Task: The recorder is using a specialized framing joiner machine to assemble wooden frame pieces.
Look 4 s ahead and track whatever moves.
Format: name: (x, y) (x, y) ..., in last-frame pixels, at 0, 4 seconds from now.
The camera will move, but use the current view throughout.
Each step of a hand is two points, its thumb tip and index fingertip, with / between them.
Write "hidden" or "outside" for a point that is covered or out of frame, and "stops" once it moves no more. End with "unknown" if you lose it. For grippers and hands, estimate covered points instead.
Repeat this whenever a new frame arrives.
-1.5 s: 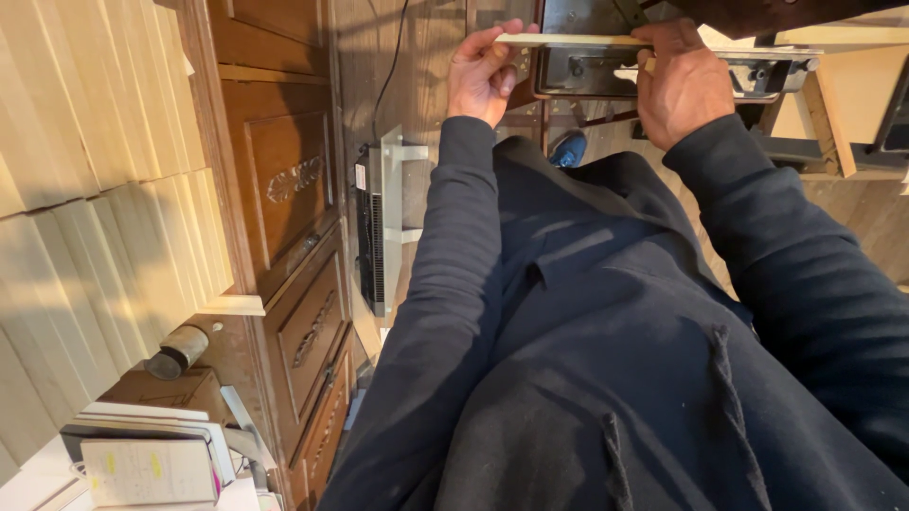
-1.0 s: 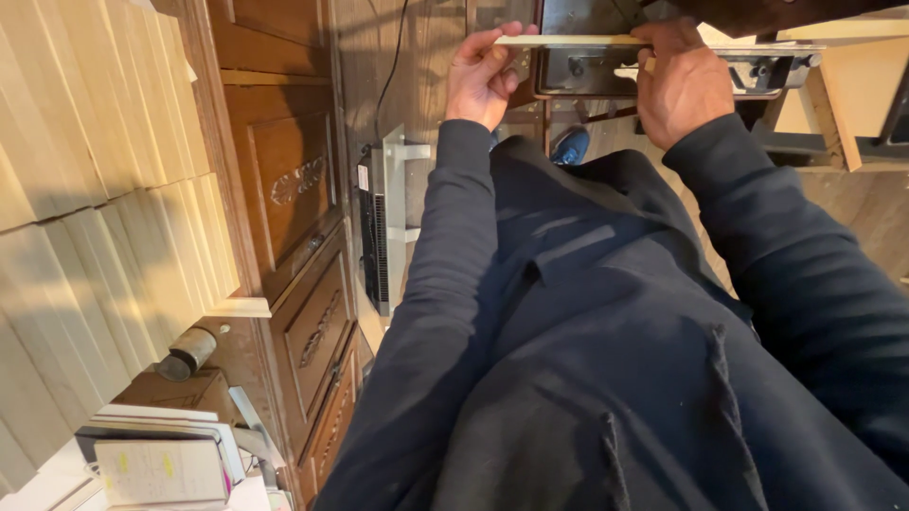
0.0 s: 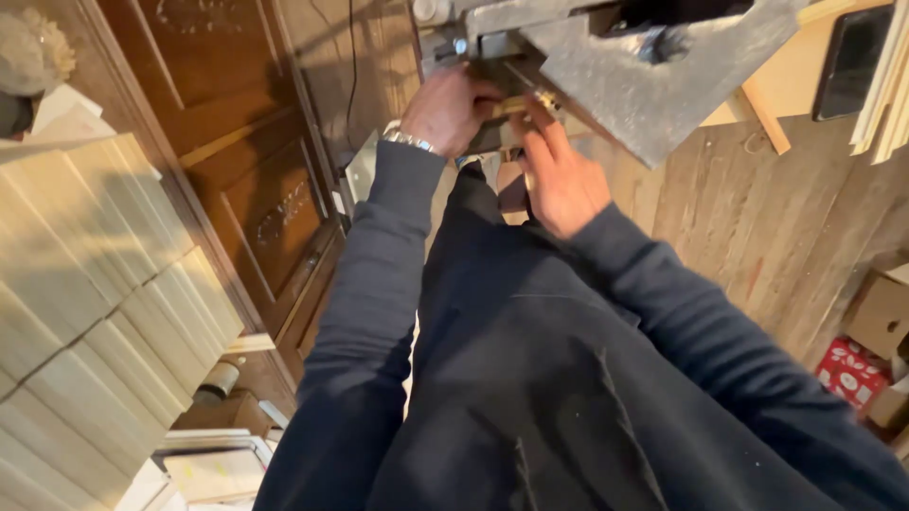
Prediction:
short mitred wooden frame strip: (504, 106) (444, 112)
left hand: (495, 102)/(498, 93) (429, 120)/(436, 106)
right hand: (532, 168)/(521, 121) (720, 39)/(732, 25)

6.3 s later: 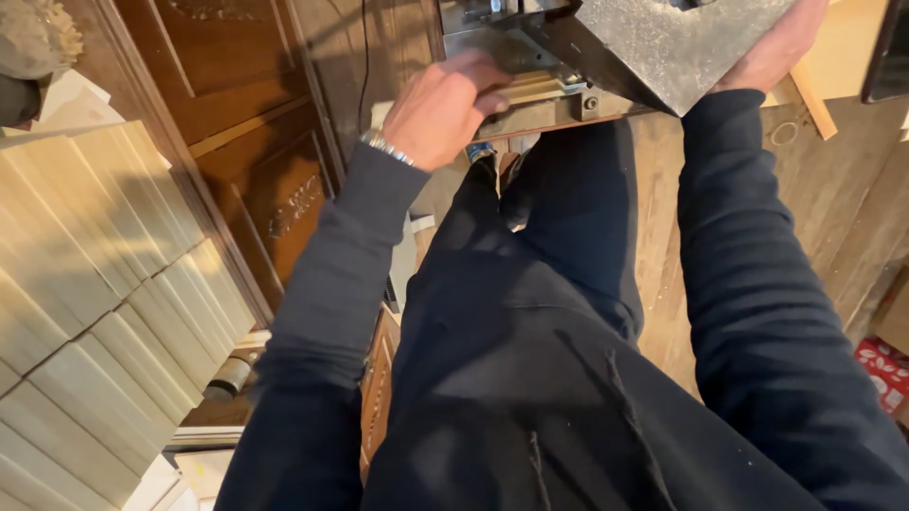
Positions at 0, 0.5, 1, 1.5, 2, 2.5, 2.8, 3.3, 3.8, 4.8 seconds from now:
short mitred wooden frame strip: (476, 97) (497, 91) (496, 86) (502, 83) (483, 85) (476, 80) (479, 63) (478, 63) (479, 62) (493, 75)
left hand: (498, 95)/(497, 76) (514, 91)/(513, 75) (513, 87)/(514, 78) (513, 84)/(516, 73) (505, 78)/(511, 72) (501, 76)/(502, 79) (503, 54)/(506, 56) (507, 56)/(507, 55) (506, 57)/(508, 58) (514, 56)/(511, 52)

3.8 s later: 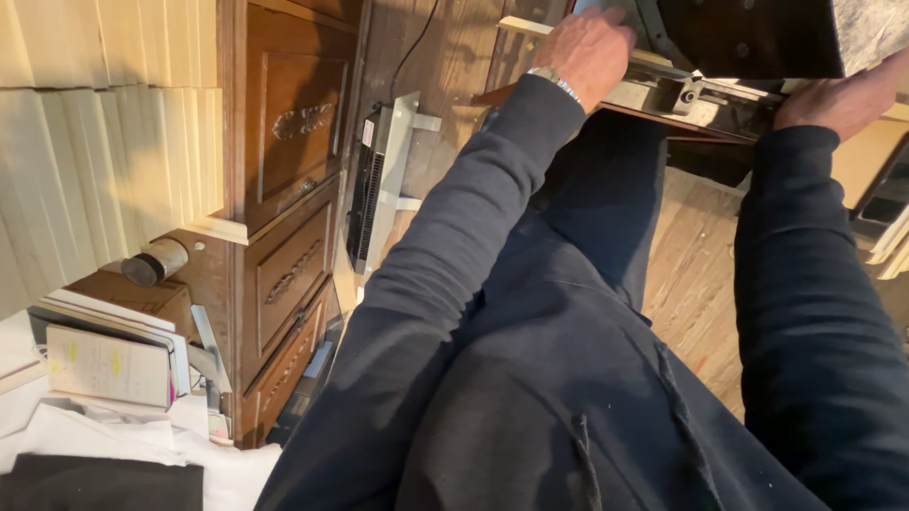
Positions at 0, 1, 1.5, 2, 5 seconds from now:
short mitred wooden frame strip: (588, 43) (593, 62) (628, 60) (638, 60) (590, 49)
left hand: (617, 48)/(615, 51) (621, 52)/(619, 48) (640, 59)/(637, 55) (643, 59)/(644, 56) (597, 49)/(601, 41)
right hand: (860, 63)/(898, 41) (906, 61)/(903, 43) (895, 58)/outside (904, 66)/(895, 54) unknown

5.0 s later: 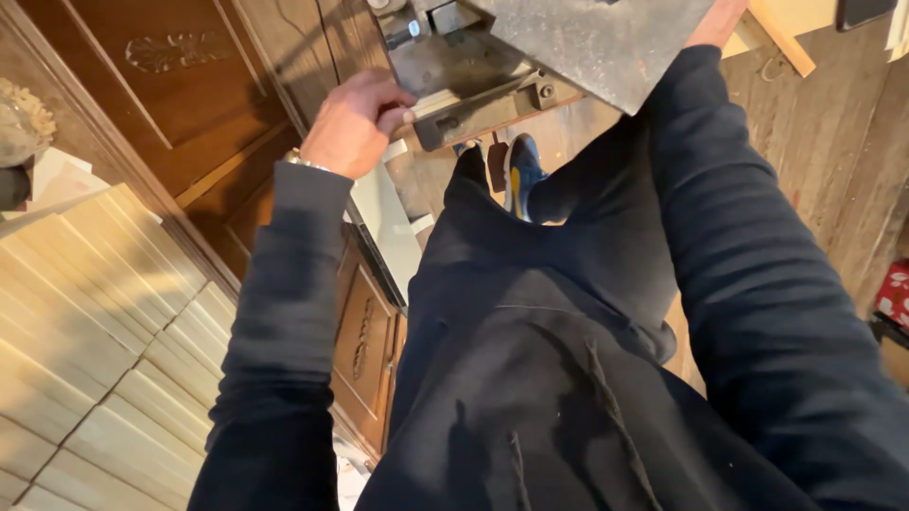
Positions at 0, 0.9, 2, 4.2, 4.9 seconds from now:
short mitred wooden frame strip: (405, 114) (421, 221) (628, 206) outside outside
left hand: (410, 111)/(411, 99) (392, 205)/(411, 187) (637, 174)/(650, 165) outside outside

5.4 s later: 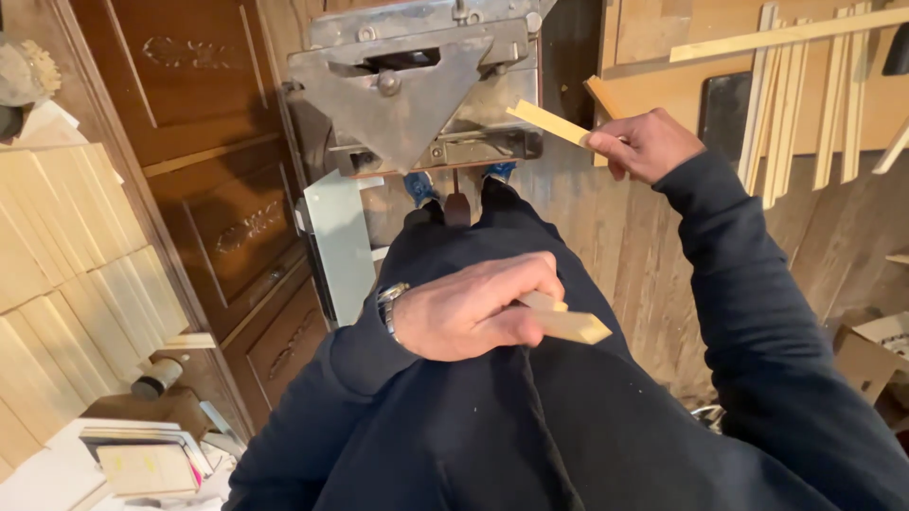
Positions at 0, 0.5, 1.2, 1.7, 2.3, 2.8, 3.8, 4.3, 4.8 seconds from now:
short mitred wooden frame strip: (562, 324) (326, 256) (332, 260) (328, 242) (301, 253) (327, 259) (336, 259) (385, 237) (389, 237)
medium-length wooden frame strip: (625, 148) (573, 222) (539, 247) (509, 262) (528, 249) (521, 249) (482, 199) (479, 199) (466, 206)
left hand: (553, 329)/(555, 313) (393, 261)/(392, 243) (371, 262)/(370, 255) (344, 243)/(338, 237) (272, 219)/(313, 237) (337, 243)/(323, 242) (357, 254)/(363, 244) (401, 228)/(405, 235) (407, 229)/(414, 235)
right hand: (590, 136)/(604, 162) (526, 236)/(544, 242) (473, 268)/(492, 256) (435, 277)/(454, 263) (449, 253)/(468, 241) (439, 260)/(459, 247) (552, 168)/(566, 145) (547, 142)/(553, 144) (526, 148)/(532, 150)

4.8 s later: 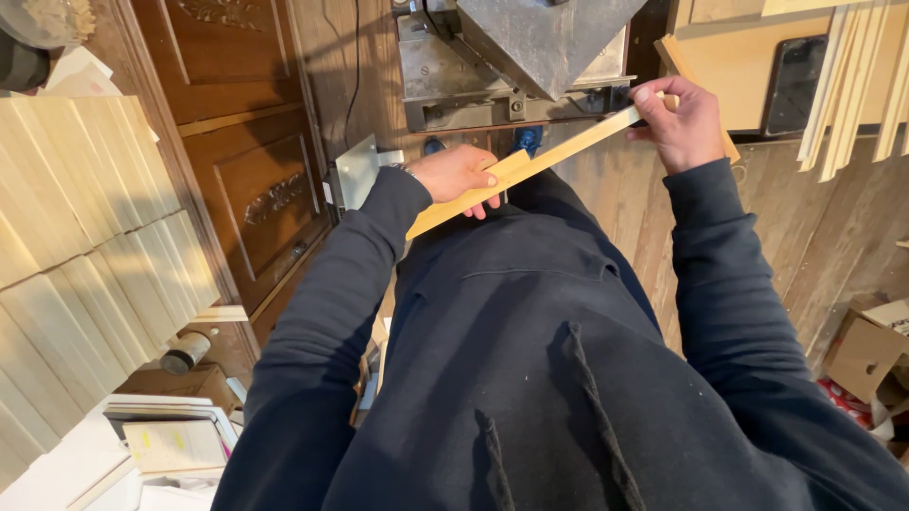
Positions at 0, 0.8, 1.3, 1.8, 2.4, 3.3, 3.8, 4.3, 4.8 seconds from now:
short mitred wooden frame strip: (472, 189) (468, 187) (461, 181) (464, 179) (467, 181) (520, 163) (581, 120) (605, 114) (604, 112)
medium-length wooden frame strip: (540, 163) (530, 167) (530, 160) (534, 159) (533, 162) (614, 140) (885, 17) hidden hidden
long wooden frame strip: (824, 3) (824, 3) (824, 3) (824, 3) (824, 3) (824, 3) (824, 3) (824, 3) outside
left hand: (494, 179)/(497, 188) (493, 177)/(496, 188) (484, 173)/(486, 183) (486, 171)/(493, 179) (488, 172)/(494, 182) (531, 160)/(529, 170) (587, 128)/(585, 139) (611, 117)/(611, 126) (608, 124)/(610, 125)
right hand: (639, 90)/(638, 95) (660, 80)/(644, 92) (722, 80)/(672, 87) (694, 89)/(664, 89) (665, 104)/(664, 94) (617, 140)/(607, 134) (828, 22)/(811, 40) outside outside

